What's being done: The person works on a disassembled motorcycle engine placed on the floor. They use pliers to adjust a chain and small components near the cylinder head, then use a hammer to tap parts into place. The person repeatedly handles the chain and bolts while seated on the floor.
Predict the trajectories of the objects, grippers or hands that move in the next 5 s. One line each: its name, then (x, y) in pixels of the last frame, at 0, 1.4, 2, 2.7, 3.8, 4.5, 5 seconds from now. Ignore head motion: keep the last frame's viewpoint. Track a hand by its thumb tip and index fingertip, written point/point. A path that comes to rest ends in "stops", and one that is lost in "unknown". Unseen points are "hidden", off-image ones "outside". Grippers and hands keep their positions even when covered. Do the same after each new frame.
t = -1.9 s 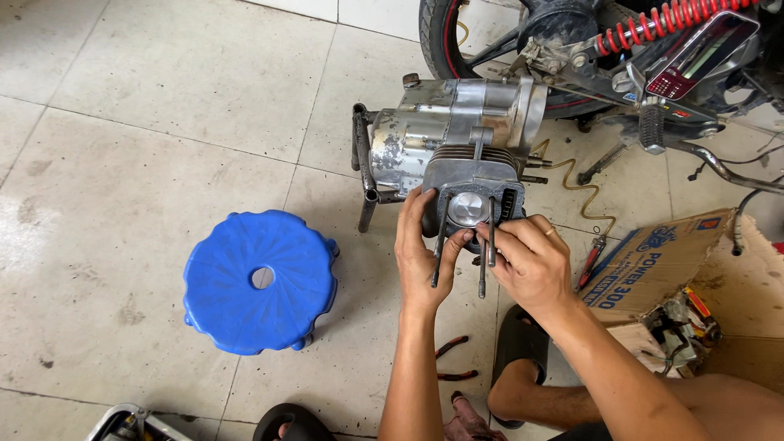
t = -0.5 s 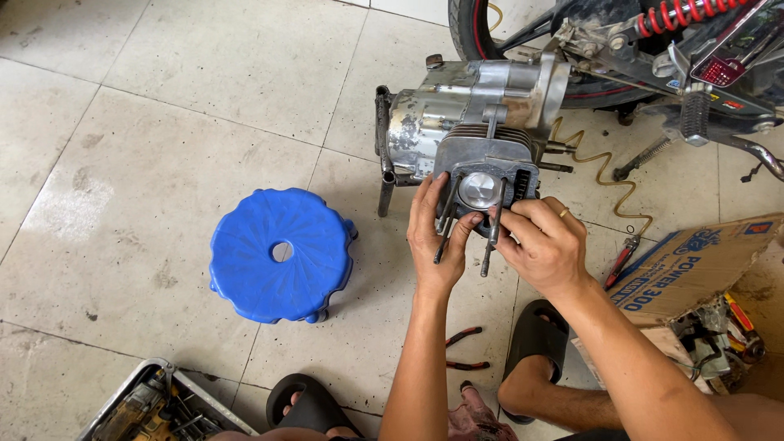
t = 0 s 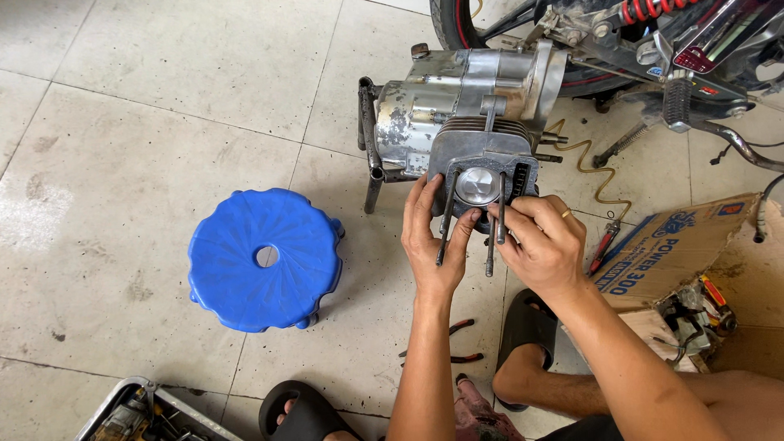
left hand: (478, 210)/(437, 176) (496, 258)/(492, 254) (490, 257)/(489, 261) (489, 255)/(490, 260) (446, 250)/(445, 232) (446, 109)/(460, 115) (452, 110)/(457, 115)
right hand: (495, 212)/(496, 210) (518, 260)/(516, 261) (516, 246)/(510, 238) (528, 232)/(535, 207) (487, 341)/(479, 282) (461, 283)/(466, 284) (484, 281)/(478, 275)

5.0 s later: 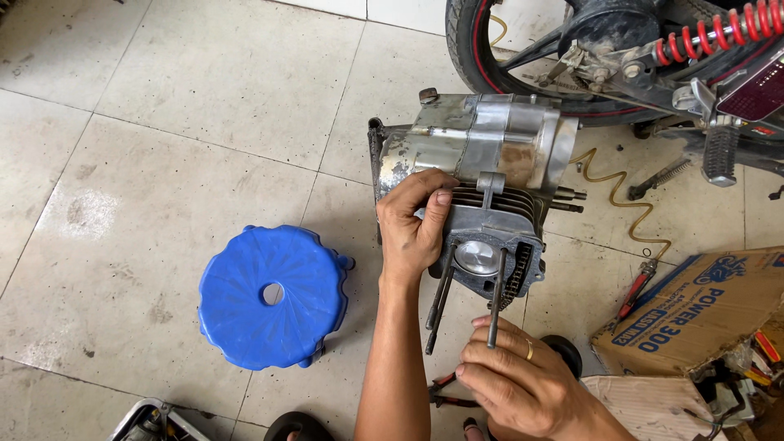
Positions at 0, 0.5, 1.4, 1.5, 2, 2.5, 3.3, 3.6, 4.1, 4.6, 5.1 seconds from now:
left hand: (444, 189)/(454, 186) (442, 204)/(445, 184) (405, 350)/(383, 323) (470, 276)/(428, 232) (540, 160)/(571, 150) (531, 180)/(531, 184) (526, 351)/(504, 318) (472, 308)/(486, 313) (476, 318)/(485, 313) (481, 306)/(488, 312) (484, 303)/(486, 311)
right hand: (471, 379)/(464, 372) (486, 327)/(484, 321) (490, 371)/(483, 335) (477, 367)/(479, 329) (485, 353)/(474, 342) (481, 345)/(486, 334) (543, 294)/(541, 220) (537, 247)/(527, 213) (523, 293)/(535, 216) (522, 294)/(529, 217) (527, 294)/(525, 217)

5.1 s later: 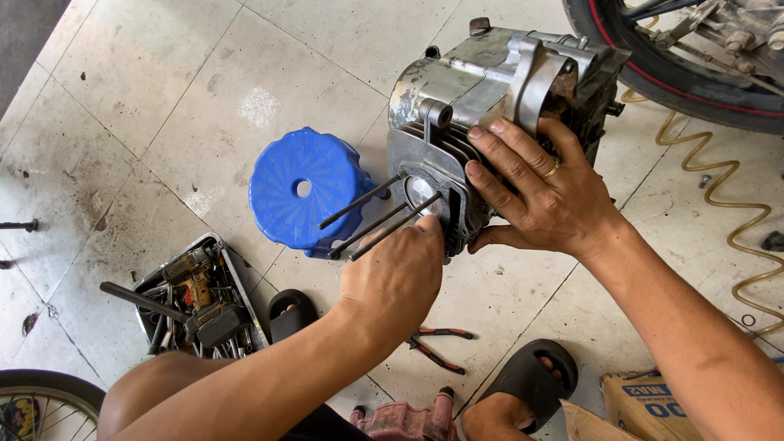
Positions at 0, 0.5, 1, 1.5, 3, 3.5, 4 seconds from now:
red-and-black pliers: (432, 345) (432, 345) (432, 345) (448, 346) (412, 361) (434, 284) (444, 271)
ball-peen hammer: (151, 305) (151, 305) (151, 305) (142, 312) (166, 307) (352, 319) (403, 325)
left hand: (417, 245)/(421, 256) (415, 251)/(422, 249) (385, 312)/(363, 264) (88, 367)/(108, 352) (137, 327)/(139, 314) (309, 356)/(304, 353) (364, 332)/(386, 282)
right hand: (459, 253)/(463, 164) (460, 252)/(465, 164) (455, 267)/(461, 172) (476, 381)/(467, 338) (391, 400)/(381, 382) (396, 339)/(395, 308) (416, 320)/(412, 300)

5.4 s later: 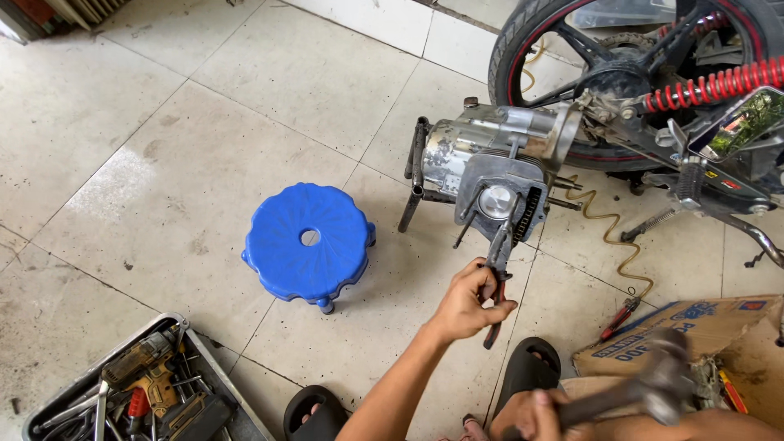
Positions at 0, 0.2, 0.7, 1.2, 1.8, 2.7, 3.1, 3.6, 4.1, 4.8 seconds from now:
red-and-black pliers: (499, 269) (501, 270) (490, 258) (491, 251) (488, 252) (481, 249) (480, 251) (490, 256) stops
ball-peen hammer: (606, 401) (643, 394) (603, 337) (548, 290) (536, 293) (567, 305) (548, 297) (576, 303) (559, 311) (569, 322)
left hand: (513, 305)/(485, 298) (511, 303)/(485, 280) (494, 280)/(477, 277) (488, 275)/(469, 275) (484, 270)/(468, 264) (476, 261)/(461, 252) (468, 265)/(456, 249) (483, 268)/(463, 255) stops
right hand: (531, 392)/(523, 416) (591, 388)/(591, 404) (587, 373)/(598, 350) (562, 334)/(565, 310) (554, 327)/(556, 309) (577, 330)/(577, 313) (562, 324)/(555, 310) (583, 328)/(578, 313) (574, 333)/(573, 317) (581, 342)/(579, 322)

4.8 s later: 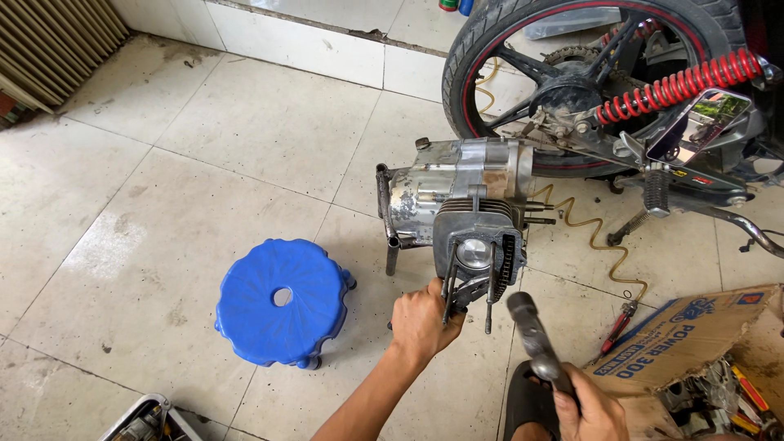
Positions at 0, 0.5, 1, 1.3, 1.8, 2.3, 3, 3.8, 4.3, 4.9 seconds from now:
red-and-black pliers: (463, 296) (464, 293) (467, 292) (463, 289) (463, 286) (465, 288) (469, 285) (470, 285) (460, 312) (361, 371)
ball-peen hammer: (548, 364) (530, 339) (533, 349) (520, 385) (525, 326) (529, 338) (537, 344) (539, 331) (495, 399) (450, 381)
left hand: (454, 312)/(434, 298) (453, 313)/(434, 299) (455, 312)/(437, 298) (454, 310)/(436, 298) (453, 309)/(436, 298) (457, 307)/(439, 299) (463, 306)/(442, 297) (465, 304)/(444, 298) (457, 315)/(445, 316) (427, 309)/(414, 285)
right hand: (560, 388)/(558, 363) (548, 376)/(547, 352) (548, 377)/(550, 353) (545, 409)/(545, 381) (547, 370)/(548, 347) (551, 372)/(554, 349) (556, 366)/(559, 345) (560, 359)/(562, 340) (506, 415)/(511, 403) (473, 385)/(474, 389)

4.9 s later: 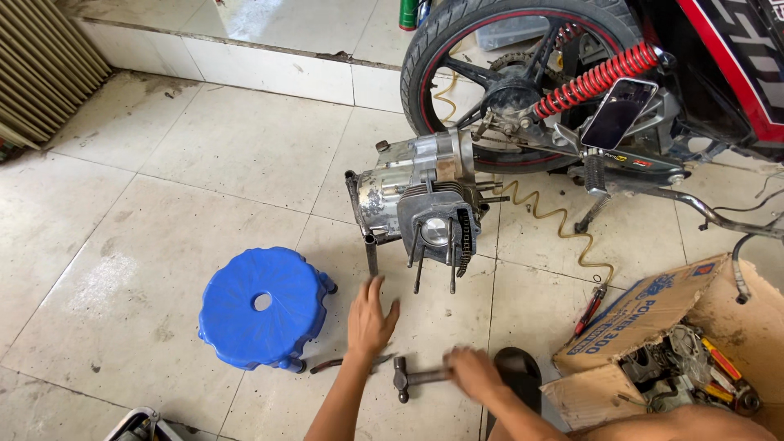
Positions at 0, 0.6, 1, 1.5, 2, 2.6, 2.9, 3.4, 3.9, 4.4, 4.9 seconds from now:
ball-peen hammer: (435, 375) (445, 354) stops
left hand: (396, 299)/(382, 277) (450, 256)/(411, 213) (451, 257)/(412, 212) (428, 256)/(414, 214) (417, 253)/(409, 217) (447, 209)/(451, 194) (463, 202)/(473, 198) (450, 206)/(474, 206) (457, 199)/(468, 200) (471, 199)/(462, 203) (464, 196)/(466, 202)
right hand: (449, 370)/(451, 374) (470, 228)/(473, 212) (468, 214)/(475, 205) (464, 204)/(472, 201) (466, 248)/(480, 225) (469, 250)/(474, 242) (465, 249)/(470, 244) (462, 247)/(468, 238) (463, 249)/(470, 250) (466, 240)/(472, 233) (467, 233)/(467, 229)

